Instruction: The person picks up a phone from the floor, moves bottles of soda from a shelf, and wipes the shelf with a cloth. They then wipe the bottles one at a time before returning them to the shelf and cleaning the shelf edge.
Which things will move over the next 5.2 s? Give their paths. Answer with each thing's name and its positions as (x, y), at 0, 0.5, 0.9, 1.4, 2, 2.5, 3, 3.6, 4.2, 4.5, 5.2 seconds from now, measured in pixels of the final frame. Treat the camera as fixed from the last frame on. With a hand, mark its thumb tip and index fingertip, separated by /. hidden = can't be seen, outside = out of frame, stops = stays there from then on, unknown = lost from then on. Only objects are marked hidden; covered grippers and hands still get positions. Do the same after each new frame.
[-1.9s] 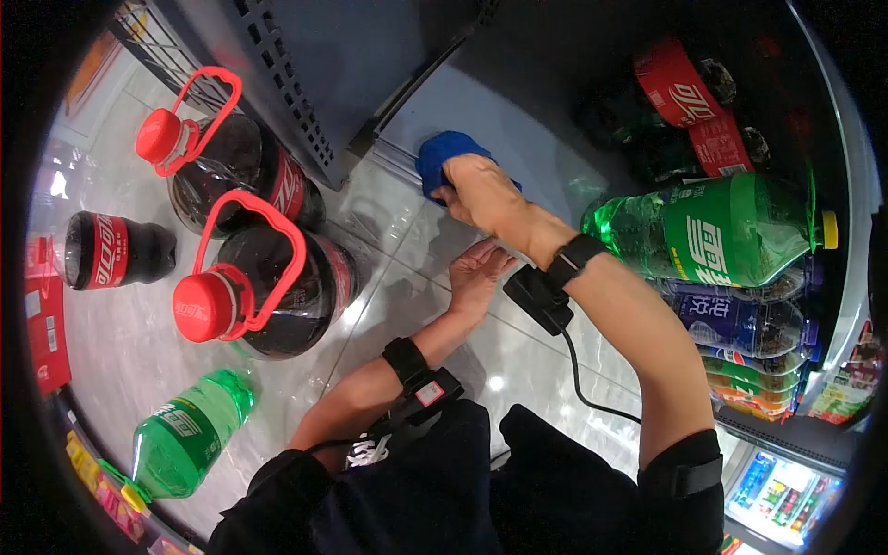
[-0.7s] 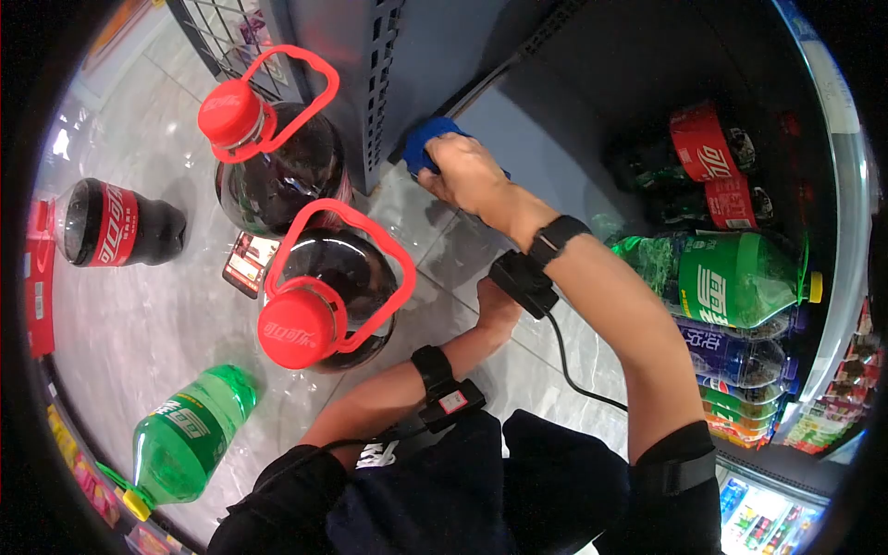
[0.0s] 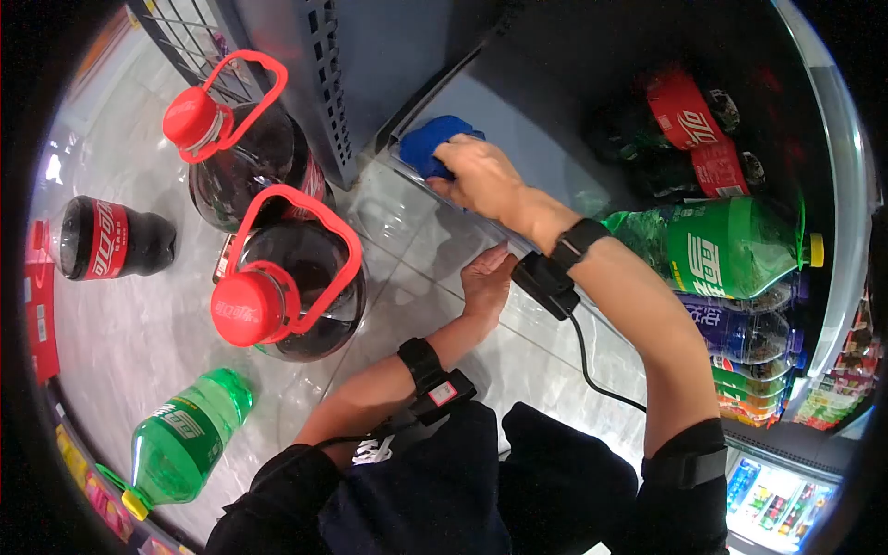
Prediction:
blue cleaning cloth: (433, 143) (403, 114) (439, 162) (402, 152) (425, 168) (654, 379) (616, 400) (647, 371) (614, 328) (592, 307) (640, 363)
left hand: (512, 256)/(509, 243) (514, 259)/(507, 249) (498, 257)/(503, 253) (517, 260)/(523, 255) (511, 257)/(508, 245) (532, 267)/(525, 265) (595, 297)/(586, 298) (583, 301)/(583, 298) (579, 306)/(575, 292) (568, 306)/(564, 290) (593, 312)/(586, 308)
right hand: (435, 181)/(439, 161) (394, 128)/(399, 118) (424, 211)/(421, 199) (368, 196)/(369, 183) (429, 190)/(422, 167) (682, 388)/(669, 365) (634, 404)/(623, 393) (634, 380)/(650, 362) (618, 340)/(617, 326) (596, 333)/(592, 318) (638, 378)/(635, 371)

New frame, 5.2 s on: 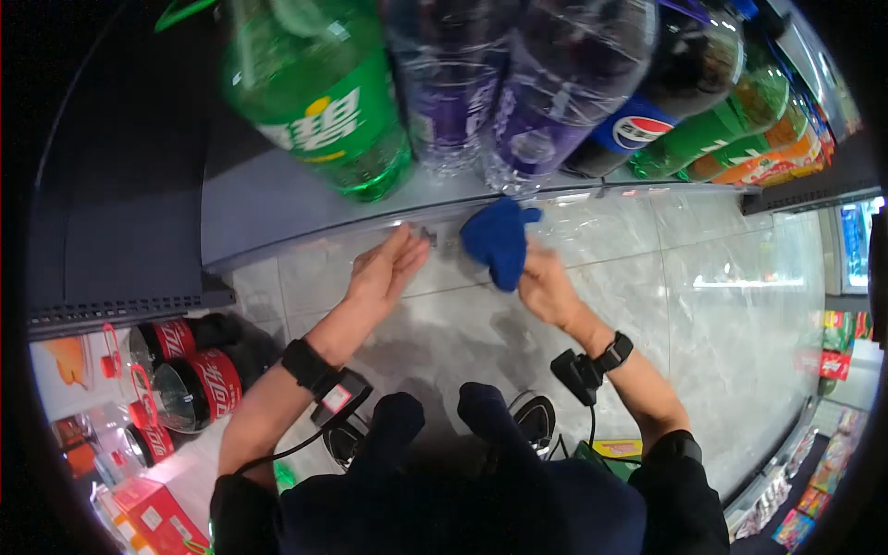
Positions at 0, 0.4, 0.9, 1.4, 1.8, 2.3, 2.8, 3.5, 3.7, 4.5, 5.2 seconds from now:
blue cleaning cloth: (498, 239) (590, 274) (615, 277) (637, 261) (646, 213) (552, 208) (567, 200) (571, 215) (576, 225) (619, 284) (619, 284)
small paper price tag: hidden hidden hidden hidden (536, 211) hidden hidden hidden (522, 221) (563, 213) (556, 231)
left hand: (404, 234)/(411, 232) (486, 262)/(477, 266) (545, 199)/(541, 202) (543, 201)/(541, 206) (539, 217)/(539, 221) (534, 222)/(531, 215) (532, 229)/(532, 216) (513, 233)/(513, 221) (533, 230)/(526, 226) (529, 205)/(530, 213) (489, 206)/(490, 209)
right hand: (519, 255)/(492, 255) (581, 287)/(575, 254) (606, 293)/(604, 265) (632, 281)/(633, 257) (629, 237)/(633, 211) (553, 222)/(547, 218) (550, 224)/(545, 217) (516, 239)/(508, 229) (567, 218)/(554, 211) (583, 245)/(580, 237) (558, 228)/(570, 221)

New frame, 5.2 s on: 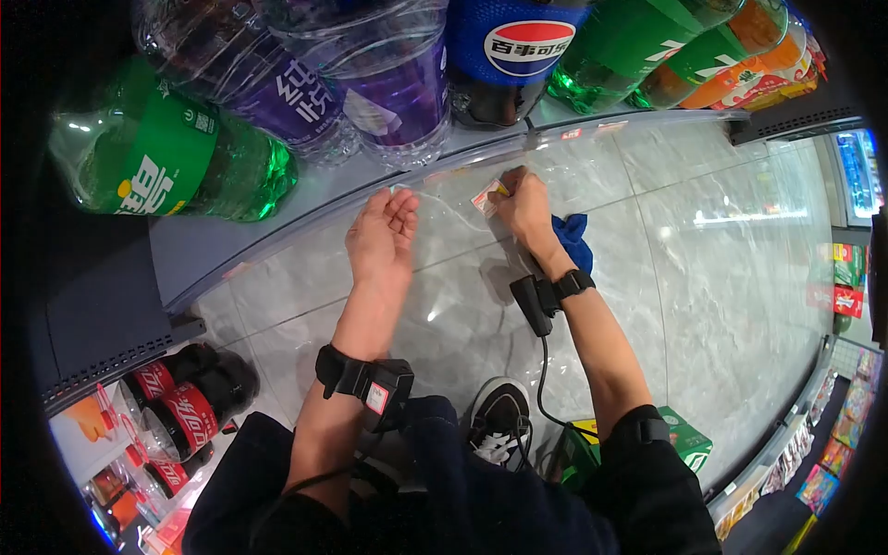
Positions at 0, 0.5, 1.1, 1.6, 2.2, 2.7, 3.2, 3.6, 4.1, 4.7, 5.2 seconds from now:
blue cleaning cloth: (573, 243) (573, 243) (573, 243) (573, 243) (573, 243) (538, 242) (537, 260) (537, 260) (537, 260) (537, 260) (546, 242)
small paper price tag: (488, 196) (536, 200) (476, 158) (477, 150) hidden hidden hidden hidden hidden hidden hidden
left hand: (383, 190)/(390, 191) (463, 170)/(469, 176) (454, 179)/(469, 185) (448, 183)/(465, 188) (447, 181)/(464, 187) (374, 205)/(386, 207) (348, 207)/(369, 211) (348, 219)/(368, 217) (349, 218)/(366, 214) (349, 221)/(366, 219) (357, 206)/(374, 213)
right hand: (496, 191)/(510, 180) (555, 202)/(543, 194) (511, 156)/(505, 143) (520, 161)/(513, 141) (536, 183)/(514, 153) (541, 263)/(543, 230) (442, 226)/(430, 196) (406, 238)/(383, 204) (452, 247)/(439, 211) (409, 243)/(381, 200) (556, 287)/(550, 247)

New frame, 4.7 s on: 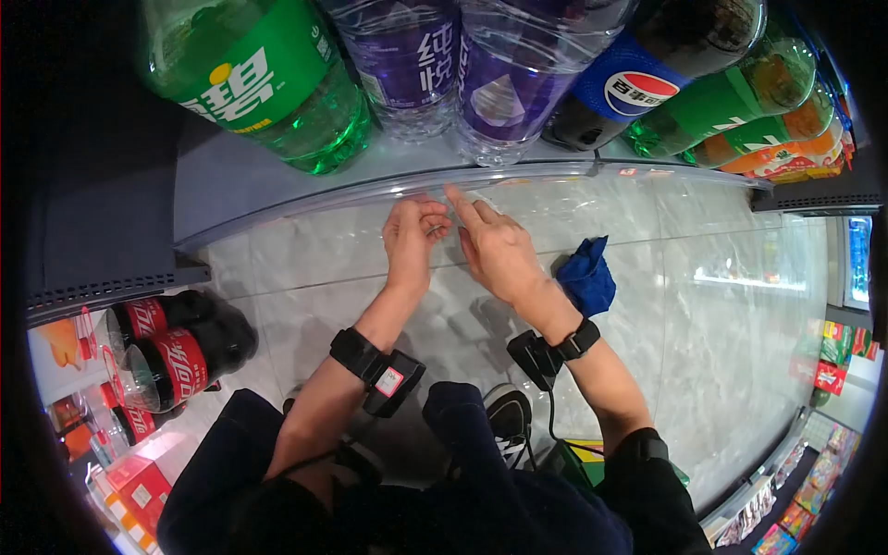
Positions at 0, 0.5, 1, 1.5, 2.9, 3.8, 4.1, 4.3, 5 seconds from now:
blue cleaning cloth: (587, 277) (584, 264) (485, 187) (278, 249) (171, 255) (172, 208) (194, 185) (203, 181) (209, 192)
left hand: (413, 200)/(430, 203) (428, 187)/(439, 199) (423, 183)/(434, 206) (288, 267)/(316, 289) (120, 487)/(112, 448) (125, 415)/(111, 402) (125, 467)/(128, 476) (203, 349)/(213, 344) (212, 246)/(213, 238)
right hand: (472, 235)/(459, 187) (581, 308)/(585, 270) (463, 201)/(494, 179) (292, 274)/(286, 244) (164, 256)/(157, 250) (152, 223)/(136, 218) (185, 222)/(165, 213) (188, 214)/(171, 205) (177, 238)/(171, 221)

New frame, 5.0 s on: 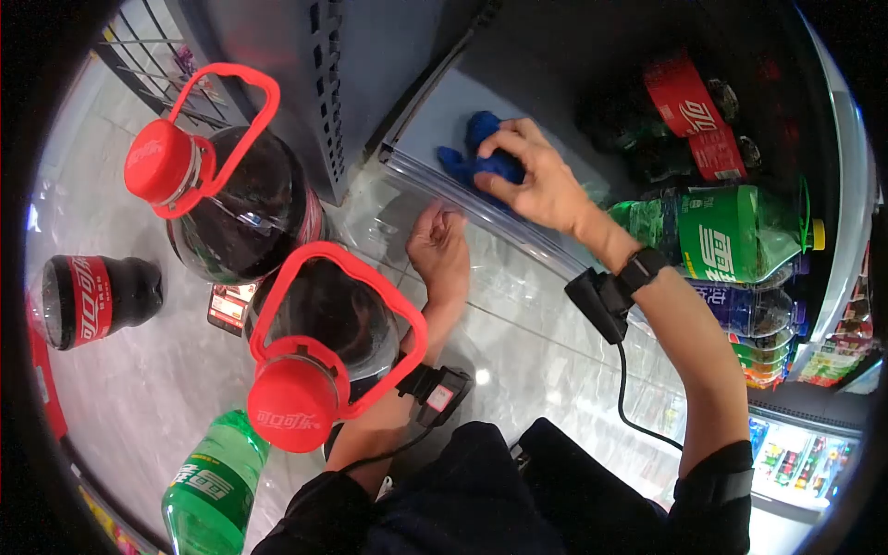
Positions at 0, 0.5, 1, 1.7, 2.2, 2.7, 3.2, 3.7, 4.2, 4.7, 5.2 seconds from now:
blue cleaning cloth: (481, 153) (398, 143) (437, 117) (523, 143) (611, 112) (532, 187) (520, 146) stops
left hand: (454, 210)/(449, 198) (437, 221)/(438, 211) (453, 223)/(442, 201) (469, 236)/(459, 220) (505, 305)/(509, 292) (494, 372)/(502, 356) (480, 401)/(490, 393) (474, 395)/(486, 385) stops
right hand: (485, 187)/(484, 157) (398, 174)/(371, 136) (403, 140)/(406, 99) (507, 91)/(499, 104) (580, 49)/(561, 39) (507, 126)/(500, 140) (669, 446)/(665, 435) (622, 434)/(620, 428) (617, 442)/(615, 439) (610, 448)/(609, 448) (586, 454)/(584, 457)

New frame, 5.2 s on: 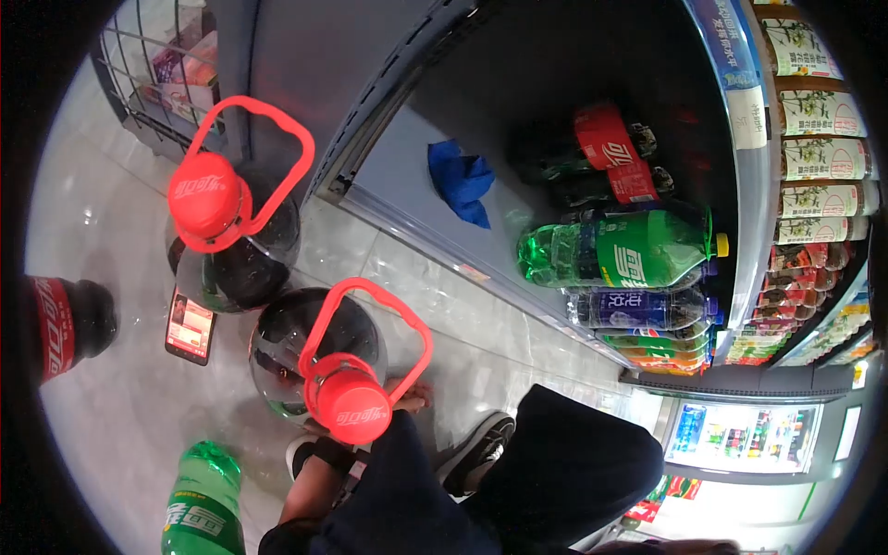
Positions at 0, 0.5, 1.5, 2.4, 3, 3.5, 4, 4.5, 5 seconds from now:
blue cleaning cloth: (459, 180) (459, 180) hidden (502, 130) hidden hidden (426, 104) (369, 149) (405, 118)
left hand: (422, 404)/(431, 391) (380, 443)/(394, 422) (313, 450)/(312, 433) (314, 440)/(306, 432) (309, 448)/(303, 428) (305, 447)/(299, 426) stops
right hand: (534, 443)/(533, 447) (543, 319)/(543, 308) (425, 66)/(432, 54) (538, 105)/(520, 97) (413, 78)/(421, 66) (411, 73)/(413, 62) (422, 71)/(418, 63) (353, 186)/(347, 171) (363, 151)/(361, 143)

